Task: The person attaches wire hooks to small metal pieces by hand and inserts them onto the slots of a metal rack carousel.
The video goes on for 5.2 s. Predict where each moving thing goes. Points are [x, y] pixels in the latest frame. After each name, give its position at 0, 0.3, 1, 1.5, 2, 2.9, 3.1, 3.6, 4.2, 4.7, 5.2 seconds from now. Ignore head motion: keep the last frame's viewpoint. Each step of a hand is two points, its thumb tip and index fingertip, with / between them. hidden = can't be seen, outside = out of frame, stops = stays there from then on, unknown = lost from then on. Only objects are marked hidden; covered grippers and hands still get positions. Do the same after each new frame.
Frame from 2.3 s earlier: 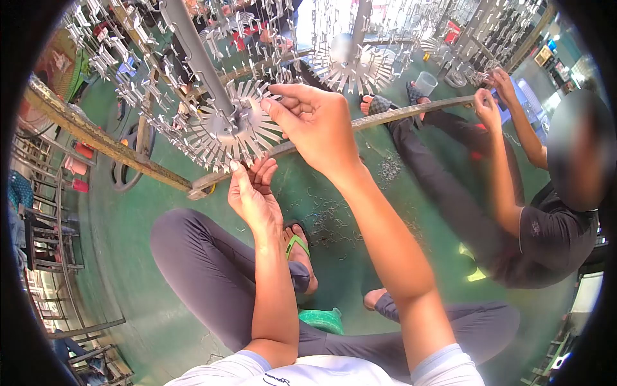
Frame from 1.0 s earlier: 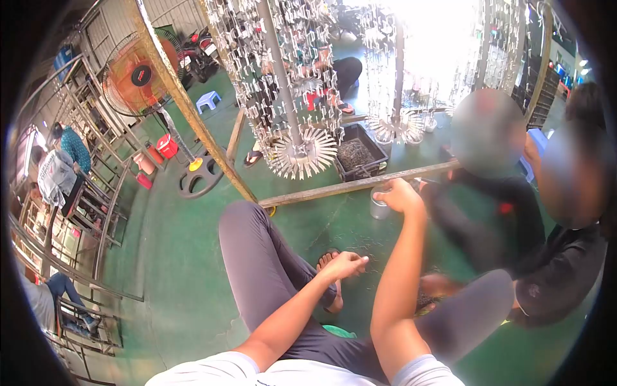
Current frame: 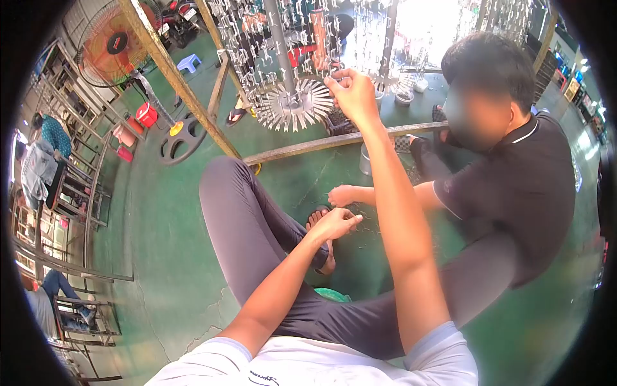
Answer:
small silver metal piece: hidden hidden hidden hidden hidden hidden [321, 104] [327, 94] [367, 140] [359, 152] [362, 152]
left hand: [361, 218]/[353, 224] [361, 219]/[352, 224] [363, 241]/[357, 239] [363, 252]/[358, 248] [323, 119]/[320, 118] [323, 94]/[315, 89] [319, 100]/[317, 92] [326, 92]/[327, 90] [368, 144]/[365, 138] [363, 152]/[361, 154] [365, 154]/[362, 153]
right hand: [327, 81]/[334, 78] [324, 85]/[329, 79] [349, 76]/[351, 74] [355, 82]/[358, 80] [338, 98]/[343, 97] [416, 136]/[414, 139] [402, 152]/[404, 154] [401, 153]/[403, 155] [387, 152]/[386, 151] [395, 153]/[391, 157] [379, 181]/[382, 179]

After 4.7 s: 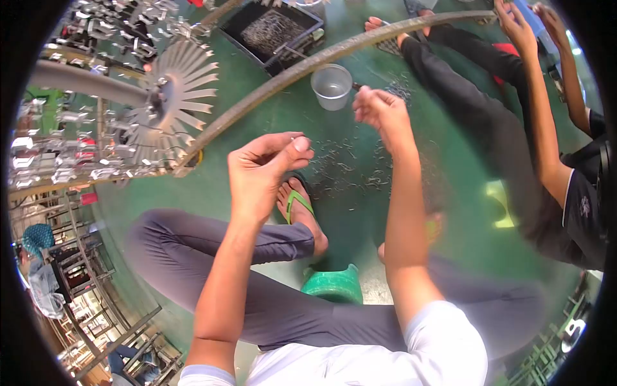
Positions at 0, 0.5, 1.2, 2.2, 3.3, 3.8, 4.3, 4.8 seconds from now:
small silver metal piece: [295, 141] [301, 137] [219, 136] [133, 113] [178, 137] [212, 138] [204, 133] [205, 129]
left hand: [302, 142]/[302, 139] [308, 144]/[303, 136] [223, 152]/[213, 119] [137, 124]/[142, 105] [171, 150]/[183, 125] [202, 162]/[198, 120] [194, 156]/[192, 126] [196, 151]/[192, 131]
right hand: [364, 94]/[359, 101] [350, 117]/[354, 112] [261, 64]/[255, 48] [149, 125]/[137, 107] [179, 131]/[176, 114] [186, 119]/[180, 98] [186, 115]/[181, 95] [193, 102]/[188, 82]

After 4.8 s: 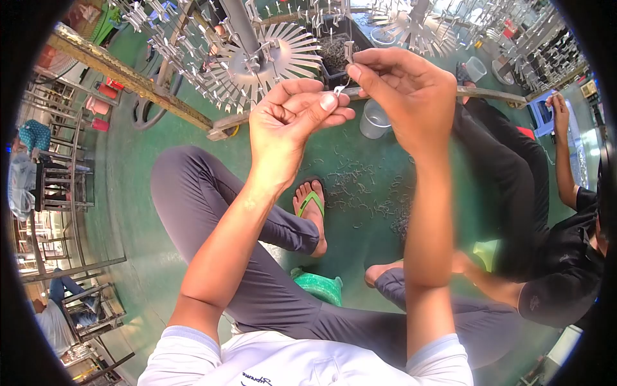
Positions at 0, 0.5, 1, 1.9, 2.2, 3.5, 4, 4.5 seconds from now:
small silver metal piece: [339, 90] [324, 86] hidden hidden hidden hidden hidden hidden
left hand: [327, 100]/[324, 86] [320, 89]/[317, 81] [301, 83]/[298, 71] [307, 73]/[296, 61] [300, 73]/[292, 66] [287, 107]/[281, 103] [256, 121]/[254, 121] [272, 117]/[264, 125]
right hand: [356, 68]/[356, 56] [340, 84]/[340, 73] [310, 76]/[316, 70] [377, 168]/[379, 166] [371, 178]/[375, 172] [382, 303]/[384, 306] [415, 275]/[419, 278] [293, 199]/[299, 191]

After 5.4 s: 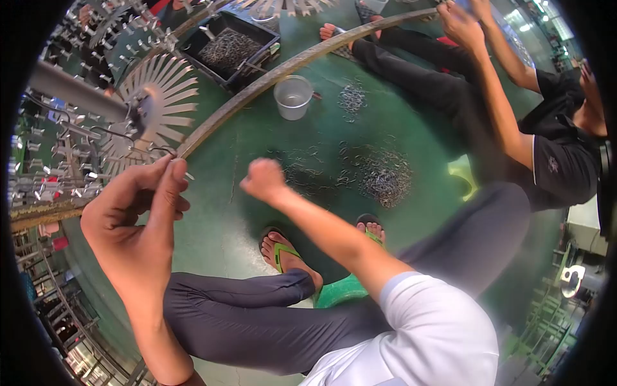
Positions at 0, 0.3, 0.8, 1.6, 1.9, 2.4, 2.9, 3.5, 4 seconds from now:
thin wire hook: hidden hidden hidden hidden hidden hidden hidden [262, 125] [179, 162]
left hand: [179, 166]/[175, 163] [186, 149]/[184, 146] [181, 136]/[181, 138] [168, 135]/[169, 144] [157, 138]/[158, 147] [154, 140]/[149, 135] [159, 161]/[156, 145] [161, 164]/[154, 144] [163, 175]/[157, 156]
right hand: [252, 180]/[256, 175] [333, 132]/[342, 133] [366, 107]/[365, 106] [369, 36]/[366, 36] [383, 6]/[382, 8] [362, 62]/[363, 66] [313, 149]/[313, 146] [269, 135]/[272, 128] [197, 177]/[190, 161]

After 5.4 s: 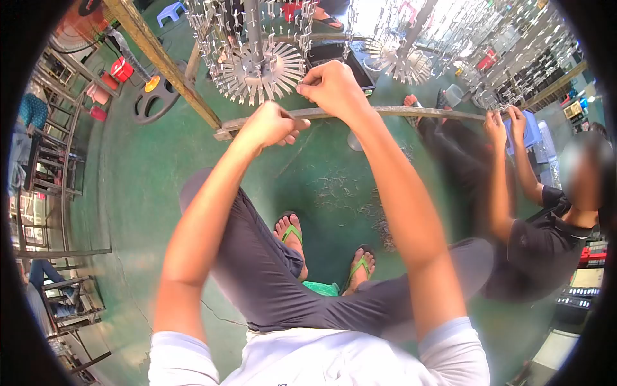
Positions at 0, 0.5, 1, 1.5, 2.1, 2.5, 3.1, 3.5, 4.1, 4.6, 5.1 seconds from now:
left hand: [300, 116]/[296, 122] [247, 92]/[259, 93] [263, 97]/[273, 99] [265, 101]/[273, 100] [269, 105]/[279, 106] [271, 123]/[286, 116] [289, 133]/[300, 135] [288, 128]/[297, 128] [271, 111]/[289, 104] [282, 110]/[292, 107] [282, 114]/[290, 111]
right hand: [302, 89]/[304, 87] [284, 81]/[289, 78] [295, 92]/[300, 89] [291, 95]/[298, 92] [293, 102]/[303, 99] [338, 240]/[341, 216] unknown

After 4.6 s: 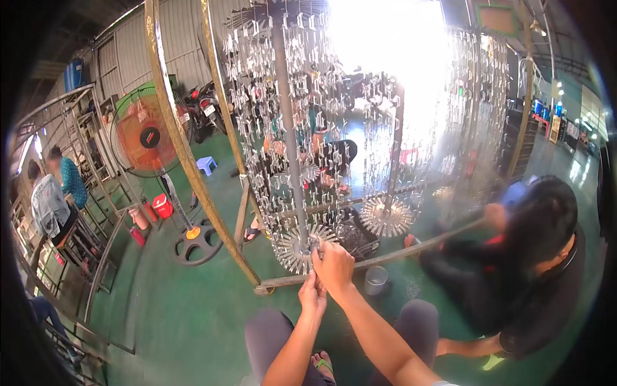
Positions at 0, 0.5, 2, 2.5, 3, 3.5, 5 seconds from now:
left hand: [310, 273]/[317, 270] [310, 275]/[316, 273] [302, 274]/[303, 276] [304, 271]/[310, 273] [351, 275]/[352, 276] [346, 269]/[341, 265] [337, 277]/[336, 274]
right hand: [315, 250]/[322, 252] [318, 260]/[329, 258] [335, 264]/[337, 263] [345, 266]/[348, 268] [364, 272]/[367, 275] [341, 273]/[346, 276] [379, 384]/[388, 385]

